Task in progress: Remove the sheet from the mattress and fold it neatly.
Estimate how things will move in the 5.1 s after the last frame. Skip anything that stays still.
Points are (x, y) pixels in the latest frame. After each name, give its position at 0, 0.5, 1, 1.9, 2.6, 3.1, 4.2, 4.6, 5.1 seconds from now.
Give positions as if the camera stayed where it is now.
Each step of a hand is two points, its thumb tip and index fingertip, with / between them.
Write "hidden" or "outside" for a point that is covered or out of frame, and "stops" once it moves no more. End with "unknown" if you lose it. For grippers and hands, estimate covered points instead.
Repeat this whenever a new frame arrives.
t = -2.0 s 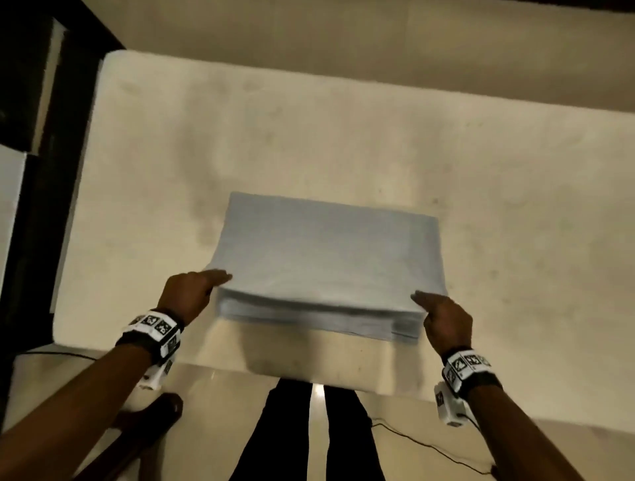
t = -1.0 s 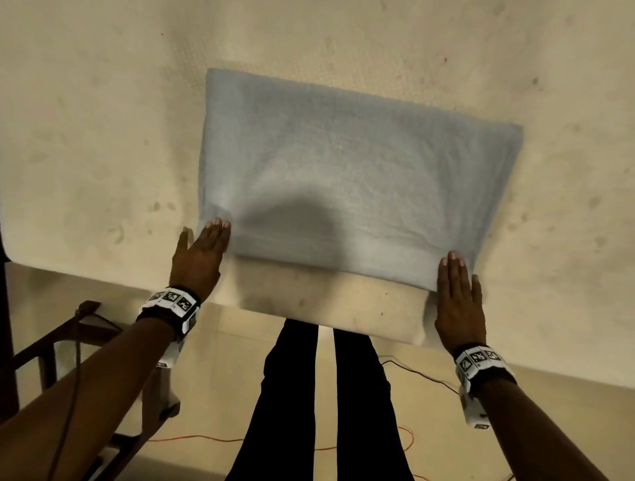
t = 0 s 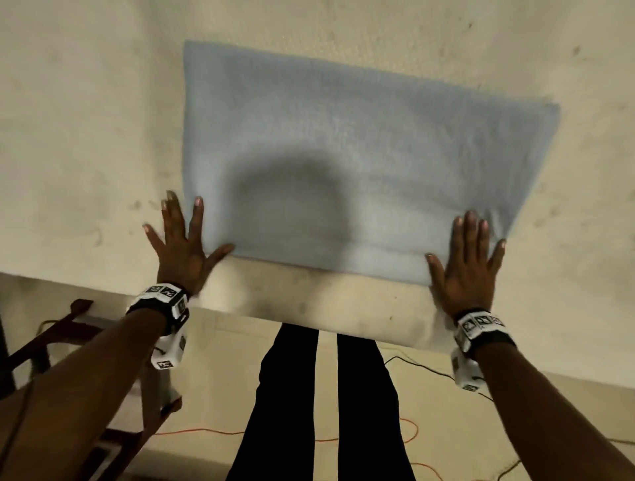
light blue sheet: (357, 169) (354, 170) (357, 175) (357, 174) (356, 178) (358, 172) (381, 189) (389, 191) (451, 185)
left hand: (233, 244)/(199, 201) (337, 216)/(327, 138) (300, 151)/(275, 80) (317, 148)/(289, 57) (276, 122)/(215, 51) (258, 202)/(198, 171) (519, 156)/(503, 89) (520, 125)/(502, 79) outside
right hand: (433, 253)/(465, 220) (331, 213)/(366, 144) (404, 177)/(440, 113) (366, 144)/(404, 75) (442, 187)/(494, 153) (442, 241)/(491, 220) (465, 270)/(469, 265) (474, 263)/(476, 254) (610, 330)/outside

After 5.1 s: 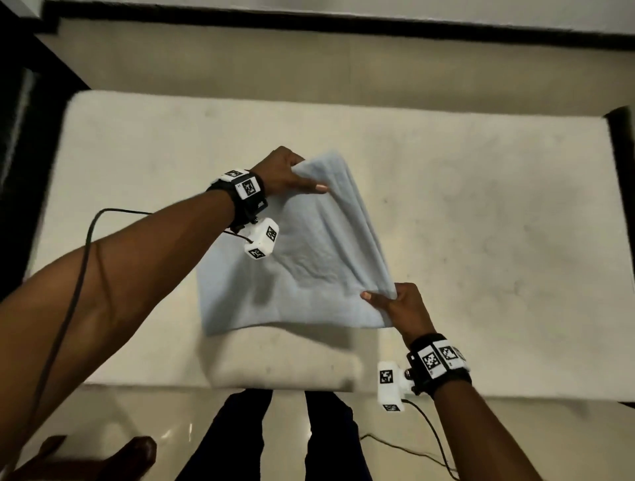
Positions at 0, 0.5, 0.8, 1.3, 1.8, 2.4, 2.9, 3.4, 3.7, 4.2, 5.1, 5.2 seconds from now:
light blue sheet: (293, 253) (238, 142) (230, 220) (259, 321) (276, 336) (278, 347) (285, 300) (291, 294) (291, 296) (292, 295) (292, 300) (290, 303)
left hand: (326, 189)/(287, 178) (136, 58)/(119, 83) (107, 219)/(115, 194) (196, 383)/(177, 374) (215, 416)/(204, 408) (216, 433)/(213, 420) (234, 273)/(232, 267) (246, 281)/(248, 282) (252, 312)/(252, 303) (252, 327)/(252, 317) (255, 317)/(247, 318) (252, 317)/(241, 319)
right hand: (361, 294)/(386, 304) (392, 175)/(450, 207) (370, 243)/(394, 269) (333, 386)/(350, 405) (357, 416)/(346, 409) (355, 437)/(340, 415) (339, 271)/(345, 268) (335, 261)/(338, 267) (338, 263)/(337, 270) (331, 301)/(336, 297) (337, 318)/(339, 321) (337, 318)/(340, 324)

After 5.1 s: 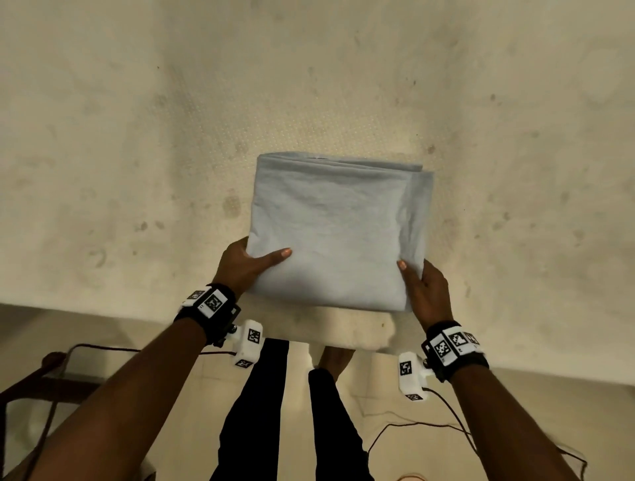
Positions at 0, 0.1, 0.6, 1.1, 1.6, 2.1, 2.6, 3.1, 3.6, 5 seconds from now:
light blue sheet: (339, 231) (336, 235) (338, 246) (337, 242) (338, 241) (338, 238) (332, 241) (340, 244) (338, 244) (347, 264)
left hand: (286, 250)/(273, 249) (281, 249)/(264, 250) (282, 261)/(238, 254) (324, 281)/(321, 246) (264, 249)/(246, 212) (325, 219)/(326, 188) (300, 205)/(274, 164) (309, 255)/(287, 217) (326, 268)/(315, 231) (296, 277)/(280, 245)
right hand: (405, 262)/(403, 266) (405, 263)/(404, 271) (403, 280)/(420, 281) (325, 278)/(340, 246) (371, 268)/(398, 242) (328, 218)/(343, 189) (374, 206)/(408, 182) (385, 254)/(420, 233) (334, 263)/(356, 234) (405, 320)/(416, 313)

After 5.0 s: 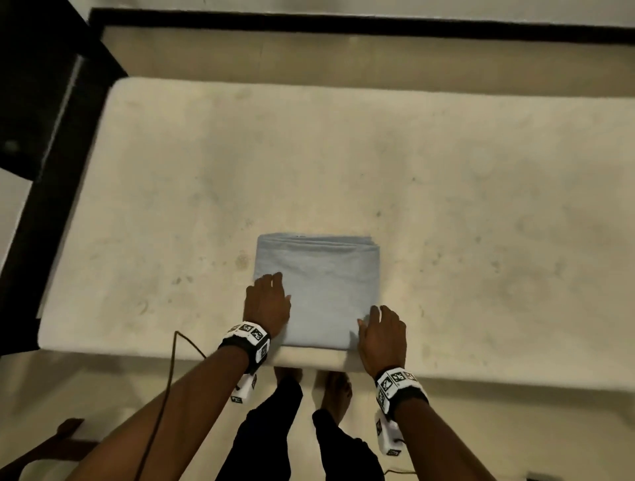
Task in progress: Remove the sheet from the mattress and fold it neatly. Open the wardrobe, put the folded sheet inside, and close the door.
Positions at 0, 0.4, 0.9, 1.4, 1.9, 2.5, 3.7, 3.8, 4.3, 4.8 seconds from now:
left hand: (287, 303)/(276, 281) (327, 304)/(322, 270) (419, 305)/(434, 271) outside outside outside unknown
right hand: (363, 324)/(373, 322) (407, 323)/(417, 319) (607, 369)/(579, 405) outside outside outside unknown

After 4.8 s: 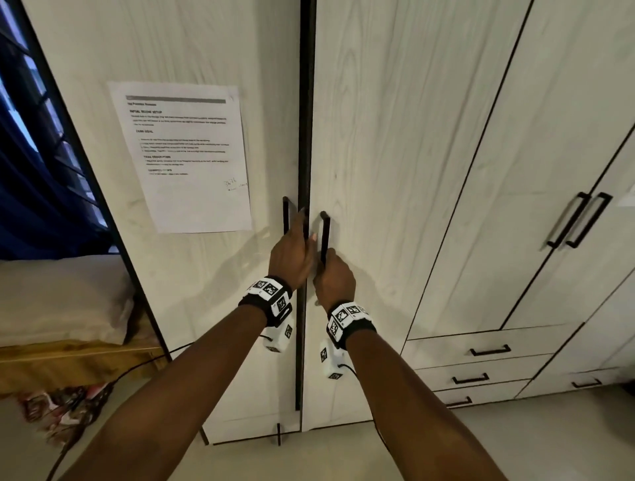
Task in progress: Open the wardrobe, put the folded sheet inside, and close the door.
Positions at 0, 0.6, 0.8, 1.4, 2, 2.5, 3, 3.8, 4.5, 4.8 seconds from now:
plain pale wood wardrobe door: (392, 198) (417, 236) (445, 242) (523, 248) (532, 240) (518, 245) (456, 295) stops
wardrobe door with paper notice: (203, 208) (203, 208) (203, 208) (203, 208) (203, 208) (203, 208) (203, 208) (214, 208) (229, 222) (228, 244)
left hand: (316, 233)/(303, 203) (352, 277)/(345, 244) (390, 307)/(389, 269) (560, 361)/(571, 318) (568, 343)/(605, 315) (570, 351)/(593, 316) (484, 359)/(501, 331) (289, 242)/(280, 235) (287, 255)/(282, 256) (268, 287)/(266, 290)
right hand: (321, 260)/(321, 263) (366, 301)/(368, 307) (410, 325)/(410, 330) (542, 349)/(539, 343) (603, 333)/(584, 321) (594, 342)/(581, 321) (520, 364)/(523, 357) (313, 269)/(309, 249) (297, 277)/(296, 259) (285, 312)/(282, 288)

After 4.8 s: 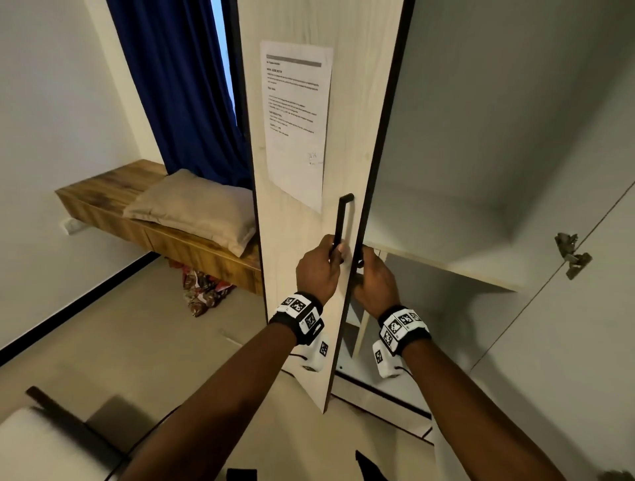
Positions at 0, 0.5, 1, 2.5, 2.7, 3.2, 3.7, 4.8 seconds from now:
wardrobe door with paper notice: (317, 193) (261, 204) (211, 179) (193, 159) (199, 158) (183, 193) (183, 193) hidden
left hand: (339, 243)/(338, 247) (271, 262)/(266, 266) (192, 258)/(190, 250) (112, 225)/(129, 223) (111, 227)/(126, 225) (46, 437)/(35, 436) outside unknown
right hand: (348, 272)/(353, 251) (287, 286)/(285, 256) (210, 276)/(204, 241) (140, 257)/(134, 225) (136, 261)/(135, 227) (94, 389)/(87, 370) outside unknown

